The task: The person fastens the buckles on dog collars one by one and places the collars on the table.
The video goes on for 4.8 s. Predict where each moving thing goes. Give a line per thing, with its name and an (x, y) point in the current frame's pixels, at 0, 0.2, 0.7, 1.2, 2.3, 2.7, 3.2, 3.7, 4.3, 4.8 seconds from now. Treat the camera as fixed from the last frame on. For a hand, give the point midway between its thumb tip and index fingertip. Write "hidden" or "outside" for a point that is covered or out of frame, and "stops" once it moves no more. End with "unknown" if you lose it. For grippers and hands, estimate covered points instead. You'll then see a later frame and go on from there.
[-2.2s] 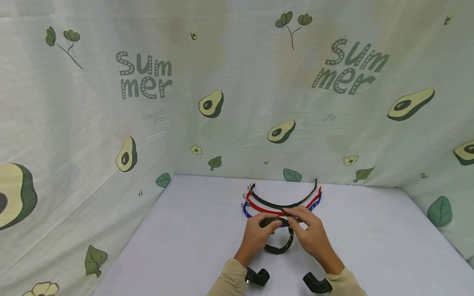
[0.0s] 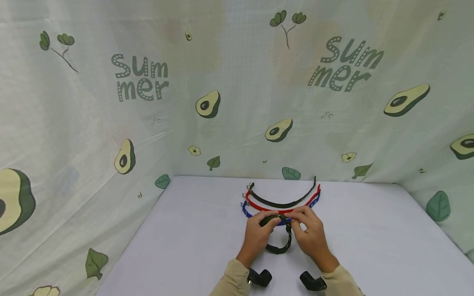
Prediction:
dark green dog collar: (278, 251) (278, 251) (278, 251) (277, 249) (277, 257) (276, 260) (272, 255) (263, 253) (245, 252) (235, 250)
left hand: (282, 219) (282, 219) (282, 220) (277, 216) (270, 221) (268, 225) (258, 222) (248, 222) (230, 223) (222, 221)
right hand: (294, 220) (292, 220) (290, 219) (288, 221) (282, 220) (281, 221) (283, 222) (278, 229) (262, 231) (252, 232)

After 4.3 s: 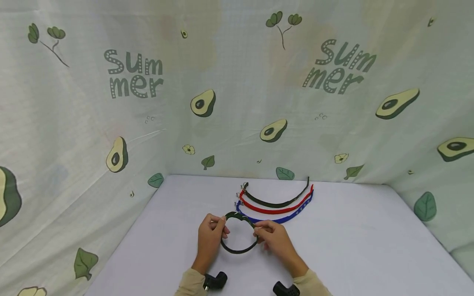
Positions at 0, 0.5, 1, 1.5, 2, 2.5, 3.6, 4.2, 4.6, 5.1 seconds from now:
dark green dog collar: (238, 252) (229, 250) (224, 249) (220, 248) (219, 246) (219, 243) (216, 247) stops
left hand: (224, 223) (216, 221) (212, 220) (209, 222) (207, 223) (205, 224) (199, 219) (208, 220) (214, 221) (229, 222)
right hand: (255, 231) (245, 232) (240, 233) (236, 235) (236, 235) (235, 235) (263, 222) (294, 220) (302, 220) (301, 221)

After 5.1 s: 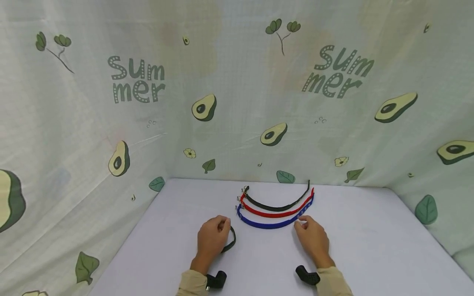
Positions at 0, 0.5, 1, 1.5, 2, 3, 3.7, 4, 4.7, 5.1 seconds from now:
left hand: (230, 225) (252, 224) (260, 226) (258, 228) (260, 228) (260, 229) (258, 224) (257, 220) (243, 210) (243, 211)
right hand: (302, 224) (301, 223) (300, 223) (299, 221) (298, 224) (301, 226) (300, 222) (297, 222) (304, 210) (307, 214)

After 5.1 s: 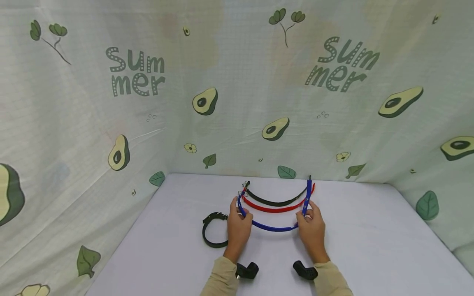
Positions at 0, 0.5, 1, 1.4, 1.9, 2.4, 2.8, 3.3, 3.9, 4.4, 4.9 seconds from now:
blue dog collar: (278, 229) (280, 238) (279, 244) (279, 251) (278, 255) (276, 255) (275, 255) (272, 259) stops
left hand: (244, 207) (249, 208) (249, 207) (253, 205) (255, 208) (252, 206) (252, 207) (255, 208) (259, 209) stops
right hand: (308, 209) (309, 208) (305, 210) (300, 217) (291, 220) (289, 219) (286, 223) (278, 222) stops

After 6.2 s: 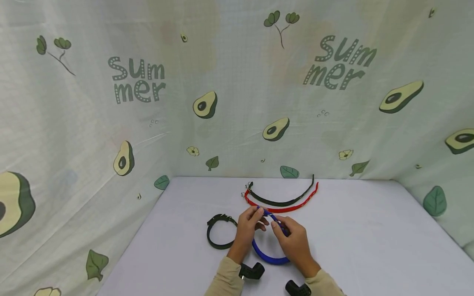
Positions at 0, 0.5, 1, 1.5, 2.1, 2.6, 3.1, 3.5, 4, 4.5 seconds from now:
left hand: (267, 212) (270, 213) (269, 212) (261, 208) (262, 208) (276, 217) stops
right hand: (275, 223) (271, 220) (274, 222) (274, 225) (276, 223) (279, 222) (281, 221) (282, 218) (286, 216) (291, 211)

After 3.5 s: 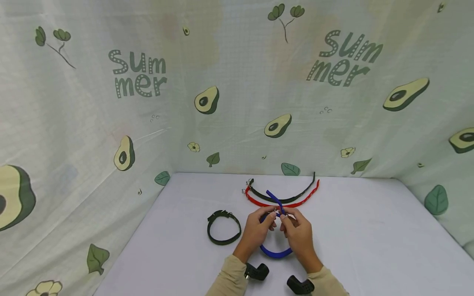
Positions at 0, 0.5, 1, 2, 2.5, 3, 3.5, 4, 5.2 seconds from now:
left hand: (279, 213) (281, 216) (280, 214) (280, 215) (282, 216) (283, 216) (282, 215) (278, 214) (270, 209)
right hand: (283, 216) (288, 213) (292, 209) (291, 215) (292, 216) (293, 216) (290, 216) (287, 215) (283, 219)

